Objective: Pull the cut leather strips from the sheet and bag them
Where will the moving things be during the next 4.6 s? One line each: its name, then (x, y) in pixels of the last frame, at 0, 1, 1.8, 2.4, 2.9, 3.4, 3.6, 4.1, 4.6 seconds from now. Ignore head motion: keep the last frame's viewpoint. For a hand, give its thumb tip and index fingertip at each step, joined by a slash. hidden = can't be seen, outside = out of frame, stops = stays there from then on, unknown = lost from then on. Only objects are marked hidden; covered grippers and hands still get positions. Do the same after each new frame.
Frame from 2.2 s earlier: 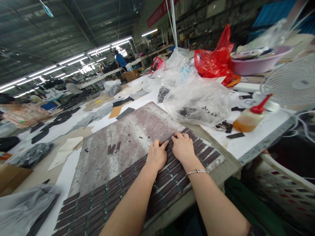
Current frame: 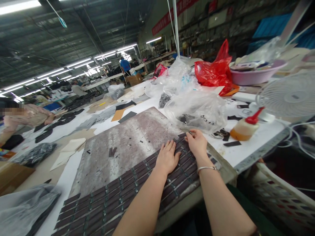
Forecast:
dark brown leather strip: (182, 135) (179, 137) (176, 139) hidden hidden hidden hidden hidden hidden
left hand: (181, 153)/(176, 143) (180, 153)/(177, 143) (179, 153)/(177, 143) (173, 149)/(173, 140) outside/(114, 234) outside outside outside outside
right hand: (187, 133)/(189, 131) (182, 133)/(182, 132) (179, 141)/(176, 139) (179, 152)/(178, 142) (172, 154)/(174, 144) (159, 174)/(161, 160) (155, 175)/(158, 161) (127, 205)/(132, 184) outside/(101, 210)

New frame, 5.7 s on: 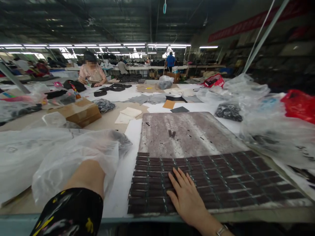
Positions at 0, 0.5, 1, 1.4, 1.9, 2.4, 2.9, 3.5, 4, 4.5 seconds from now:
bunch of dark leather strips: hidden hidden (100, 149) (73, 193) (161, 131) (160, 135) stops
dark brown leather strip: hidden hidden hidden hidden hidden hidden (167, 161) (155, 154) stops

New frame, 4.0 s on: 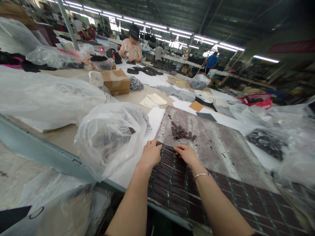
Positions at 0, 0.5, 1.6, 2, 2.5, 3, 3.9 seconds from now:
dark brown leather strip: hidden hidden (195, 138) (191, 135) (195, 139) (181, 153) (181, 153)
left hand: (157, 152)/(163, 147) (160, 153)/(165, 148) (167, 155)/(169, 149) (176, 158)/(175, 149) (177, 159)/(176, 151) stops
right hand: (175, 148)/(173, 149) (174, 149)/(173, 150) (174, 150)/(173, 151) (193, 139)/(190, 134) (196, 140)/(195, 140) (183, 154)/(182, 156) (181, 151)/(185, 157)

